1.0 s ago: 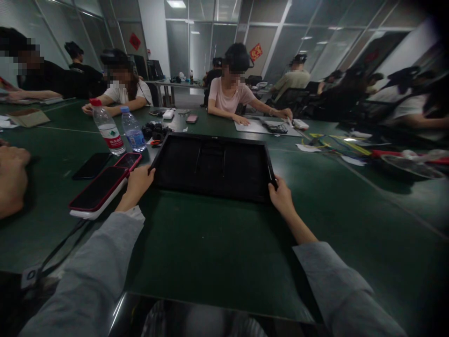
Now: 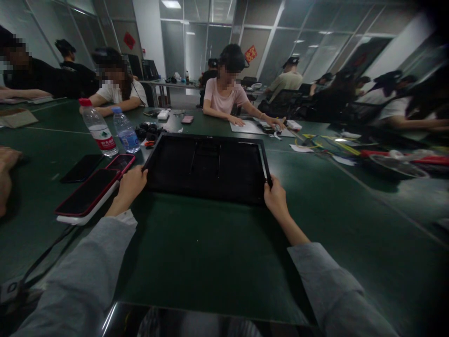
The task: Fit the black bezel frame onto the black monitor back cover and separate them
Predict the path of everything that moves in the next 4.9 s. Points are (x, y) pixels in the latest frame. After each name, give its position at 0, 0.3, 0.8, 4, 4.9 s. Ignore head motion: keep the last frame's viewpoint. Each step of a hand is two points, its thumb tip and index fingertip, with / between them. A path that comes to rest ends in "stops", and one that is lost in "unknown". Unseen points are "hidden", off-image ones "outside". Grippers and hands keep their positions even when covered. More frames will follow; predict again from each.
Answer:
black bezel frame: (207, 168) (206, 167) (208, 168) (299, 141) (210, 169)
black monitor back cover: (207, 169) (206, 168) (208, 169) (356, 185) (356, 185)
right hand: (279, 184)/(279, 174) (278, 184)/(278, 174) (275, 183)/(278, 172) (334, 176)/(369, 161) (278, 183)/(282, 176)

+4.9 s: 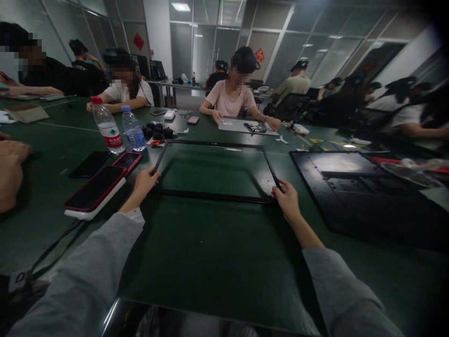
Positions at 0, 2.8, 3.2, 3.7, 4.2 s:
black bezel frame: (215, 169) (219, 111) (218, 148) (220, 161) (218, 166)
black monitor back cover: (365, 192) hidden (218, 167) stops

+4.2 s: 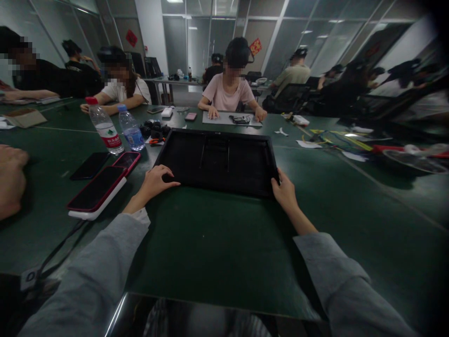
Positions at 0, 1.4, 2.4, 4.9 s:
black monitor back cover: (216, 163) (219, 162) (217, 169) (338, 168)
left hand: (191, 184)/(185, 179) (179, 170)/(176, 165) (172, 166)/(168, 175) (168, 166)/(167, 163)

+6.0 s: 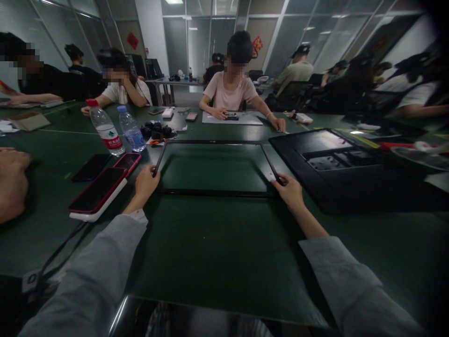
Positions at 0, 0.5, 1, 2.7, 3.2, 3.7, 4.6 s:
black bezel frame: (215, 167) (217, 169) (213, 172) (215, 147) (209, 125) (211, 111) (232, 153)
black monitor back cover: (340, 168) (340, 168) (340, 168) (340, 168) hidden hidden (230, 164)
left hand: (170, 174)/(168, 168) (175, 176)/(176, 169) (170, 175)/(170, 168) (189, 175)/(182, 176) (184, 165)/(177, 169) (179, 164)/(174, 166) (199, 182)/(192, 177)
right hand: (285, 182)/(287, 176) (290, 182)/(289, 177) (288, 179)/(293, 170) (384, 187)/(435, 169) unknown

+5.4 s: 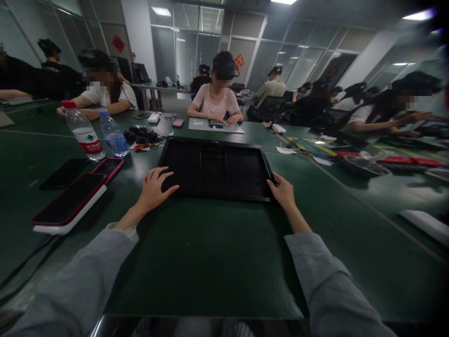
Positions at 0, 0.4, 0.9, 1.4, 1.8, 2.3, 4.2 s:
black bezel frame: (215, 168) (212, 169) (205, 173) (205, 172) (207, 174) (212, 179) (293, 144)
black monitor back cover: (214, 169) (212, 170) (205, 174) (205, 173) (207, 175) (212, 179) (310, 172)
left hand: (188, 187)/(184, 177) (168, 178)/(168, 171) (160, 177)/(159, 174) (161, 176)/(159, 174) (164, 177)/(158, 174) (167, 177)/(163, 176) (154, 173)/(153, 169)
right hand: (280, 181)/(283, 173) (276, 182)/(278, 175) (271, 180)/(273, 172) (270, 181)/(272, 172) (271, 182)/(273, 171) (275, 182)/(276, 174) (319, 176)/(344, 161)

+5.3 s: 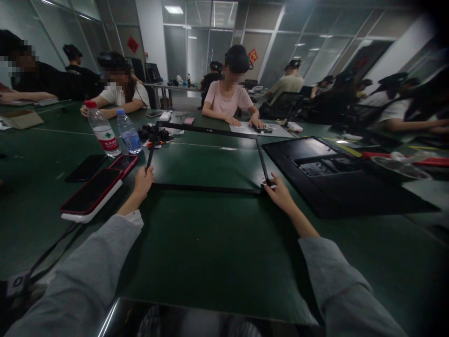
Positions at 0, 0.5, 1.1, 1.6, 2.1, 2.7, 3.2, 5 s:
black bezel frame: (207, 159) (209, 167) (209, 172) (208, 171) (208, 171) (207, 171) (206, 165) (210, 160)
left hand: (167, 167)/(166, 172) (168, 175)/(167, 176) (167, 177)/(165, 176) (167, 176)/(165, 176) (175, 175)/(171, 168) (190, 192)/(187, 184) (189, 185)/(181, 182) (188, 180)/(181, 179)
right hand: (276, 186)/(283, 172) (280, 185)/(279, 176) (280, 183)/(277, 177) (280, 184)/(277, 178) (275, 184)/(275, 177) (265, 193)/(268, 184) (276, 183)/(271, 184) unknown

